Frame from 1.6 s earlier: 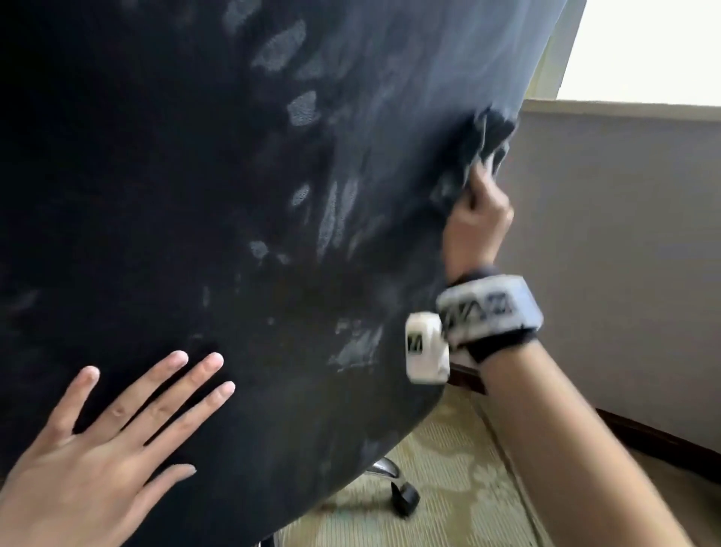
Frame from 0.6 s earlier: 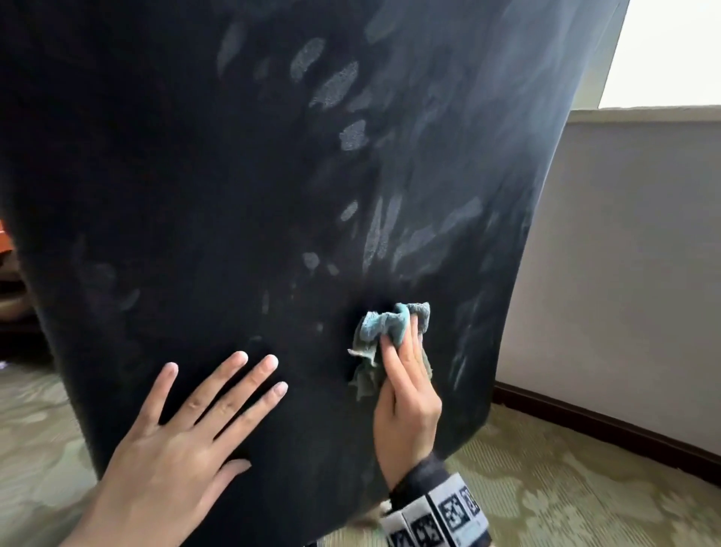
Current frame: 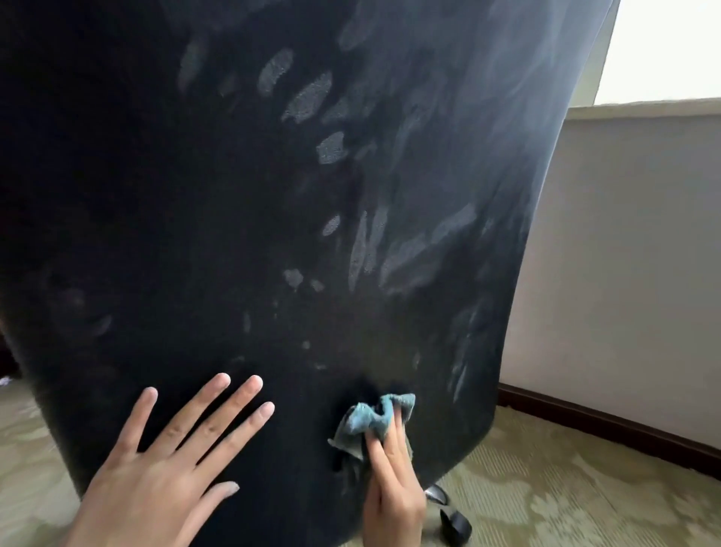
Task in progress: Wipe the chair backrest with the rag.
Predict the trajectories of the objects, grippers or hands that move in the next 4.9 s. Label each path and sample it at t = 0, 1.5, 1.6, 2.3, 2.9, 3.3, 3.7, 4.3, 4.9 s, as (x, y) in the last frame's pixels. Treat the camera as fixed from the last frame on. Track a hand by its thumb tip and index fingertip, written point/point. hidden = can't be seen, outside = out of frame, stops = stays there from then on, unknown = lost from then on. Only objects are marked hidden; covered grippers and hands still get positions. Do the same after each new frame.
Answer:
teal cleaning rag: (373, 422) (458, 391) (461, 323) (337, 330) (411, 201) (362, 321) (393, 296) (306, 81) (245, 45)
left hand: (236, 453)/(252, 390) (249, 472)/(280, 394) (255, 459)/(282, 378) (230, 421)/(215, 256) (217, 392)/(199, 261) (184, 323)/(180, 257) (224, 379)/(205, 264) (198, 285)/(181, 139) (186, 294)/(152, 155)
right hand: (379, 432)/(373, 408) (454, 400)/(447, 395) (459, 342)/(454, 331) (345, 345)/(326, 326) (432, 223)/(411, 203) (362, 355)/(353, 308) (411, 319)/(398, 275) (347, 106)/(302, 77) (251, 54)/(233, 55)

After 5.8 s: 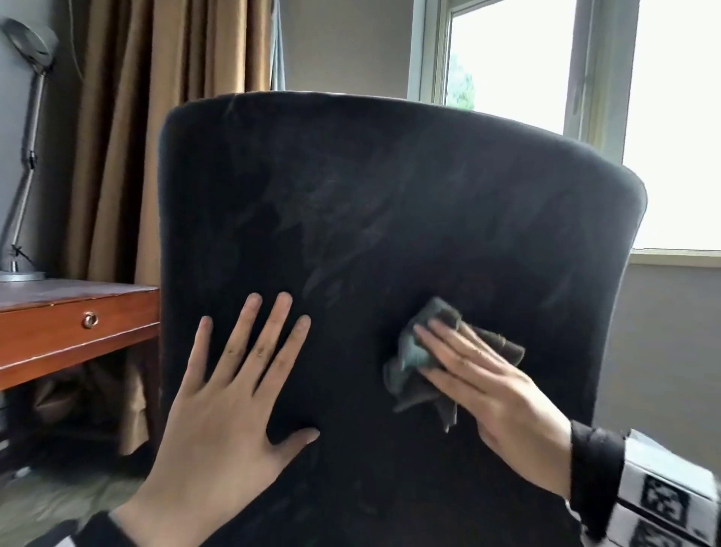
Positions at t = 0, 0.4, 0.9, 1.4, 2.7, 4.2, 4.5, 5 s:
teal cleaning rag: (439, 359) (457, 380) (375, 275) (318, 292) (573, 248) (525, 206) (495, 122) (530, 39)
dark swivel chair: (383, 378) (383, 378) (383, 378) (383, 378) (383, 378) (383, 378) (410, 313) (447, 160)
left hand: (313, 434)/(297, 326) (314, 437)/(297, 330) (310, 434)/(291, 329) (272, 429)/(270, 338) (331, 371)/(309, 283) (342, 124)/(367, 75) (345, 185)/(371, 142) (486, 93)/(468, 117)
right hand: (458, 355)/(420, 343) (486, 382)/(440, 367) (391, 304)/(364, 270) (335, 311)/(306, 293) (564, 292)/(571, 232) (529, 226)/(531, 183) (528, 140)/(489, 114) (537, 57)/(530, 21)

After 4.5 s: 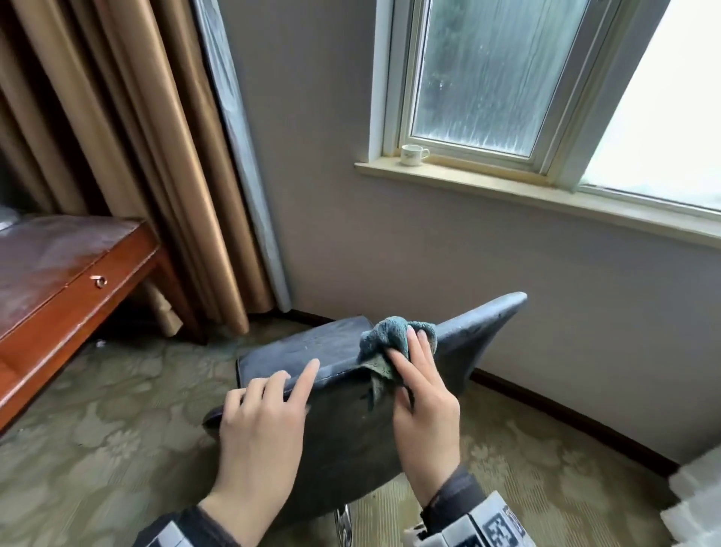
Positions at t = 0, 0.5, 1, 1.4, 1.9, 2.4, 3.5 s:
teal cleaning rag: (392, 350) (421, 311) (117, 335) outside outside outside outside
dark swivel chair: (344, 406) (353, 391) (243, 341) (243, 341) hidden hidden hidden
left hand: (288, 419)/(303, 370) (373, 384)/(373, 349) (107, 326)/(109, 327) outside outside outside outside
right hand: (404, 387)/(389, 343) (425, 322)/(419, 309) (135, 259)/(70, 295) outside outside outside outside

